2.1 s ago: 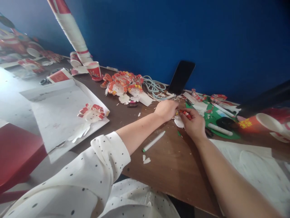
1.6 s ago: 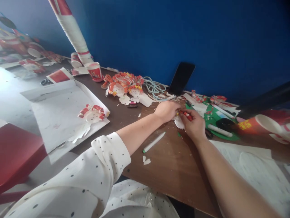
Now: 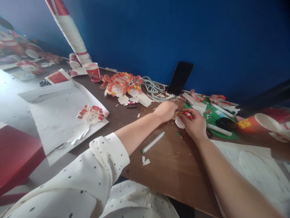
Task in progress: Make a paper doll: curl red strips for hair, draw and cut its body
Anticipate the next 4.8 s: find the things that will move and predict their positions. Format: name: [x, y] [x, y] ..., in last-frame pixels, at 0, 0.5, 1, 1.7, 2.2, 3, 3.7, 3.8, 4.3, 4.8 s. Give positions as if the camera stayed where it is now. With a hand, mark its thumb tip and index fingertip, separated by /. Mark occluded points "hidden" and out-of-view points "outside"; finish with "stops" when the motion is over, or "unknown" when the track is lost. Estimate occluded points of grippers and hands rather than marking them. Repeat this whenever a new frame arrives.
left hand: [176, 110]/[176, 113] [176, 111]/[177, 111] [175, 111]/[176, 111] [176, 111]/[178, 112] [176, 111]/[175, 114] [178, 110]/[180, 111] [178, 111]/[181, 112] [178, 111]/[181, 113] [178, 111]/[180, 111] [179, 109]/[183, 109]

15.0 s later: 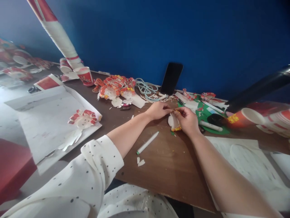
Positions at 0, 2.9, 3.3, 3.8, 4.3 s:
paper doll head with red and yellow curled hair: [174, 121] [175, 120] [175, 120] [173, 112] [169, 110]
thin wooden stick: hidden [165, 99] [160, 106] stops
left hand: [172, 110]/[171, 112] [176, 116]/[173, 102] [170, 115]/[173, 104] [168, 107]/[169, 98] [168, 123]/[167, 123]

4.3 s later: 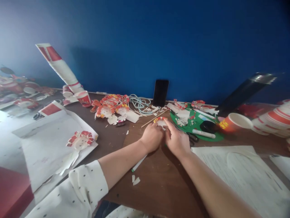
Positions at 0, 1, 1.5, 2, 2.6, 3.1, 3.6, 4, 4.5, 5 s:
thin wooden stick: [153, 119] [153, 119] [153, 119] [153, 119] [153, 119] [153, 119] [149, 114] [149, 116] [145, 116] [150, 115]
left hand: [161, 134]/[161, 134] [163, 135]/[161, 136] [162, 134]/[161, 136] [162, 134]/[161, 136] [161, 135]/[161, 136] [162, 135]/[161, 136] [149, 119]/[153, 112] [158, 122]/[152, 113] [150, 114]/[150, 113] [153, 116]/[151, 117]
right hand: [169, 128]/[166, 118] [167, 121]/[167, 115] [165, 120]/[167, 113] [179, 114]/[180, 109] [167, 123]/[173, 123] [167, 124]/[171, 121] [167, 119]/[170, 112] [162, 120]/[160, 111] [161, 119]/[157, 113] [173, 117]/[174, 112]

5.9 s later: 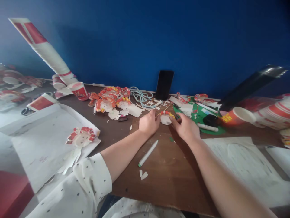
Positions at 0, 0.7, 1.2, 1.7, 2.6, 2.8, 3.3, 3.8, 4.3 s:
black-tipped pen: hidden hidden hidden hidden hidden [182, 109] [176, 116] [188, 122] [207, 130]
left hand: [159, 116]/[157, 112] [164, 128]/[164, 125] [162, 128]/[164, 121] [161, 128]/[163, 120] [166, 127]/[169, 121] [162, 121]/[166, 117] [159, 109]/[156, 103] [173, 116]/[170, 114] [172, 126]/[170, 125]
right hand: [172, 118]/[176, 113] [170, 130]/[168, 125] [166, 126]/[166, 121] [169, 128]/[167, 119] [190, 112]/[188, 109] [184, 112]/[184, 111] [179, 119]/[177, 115] [186, 121]/[184, 116] [194, 119]/[189, 113]

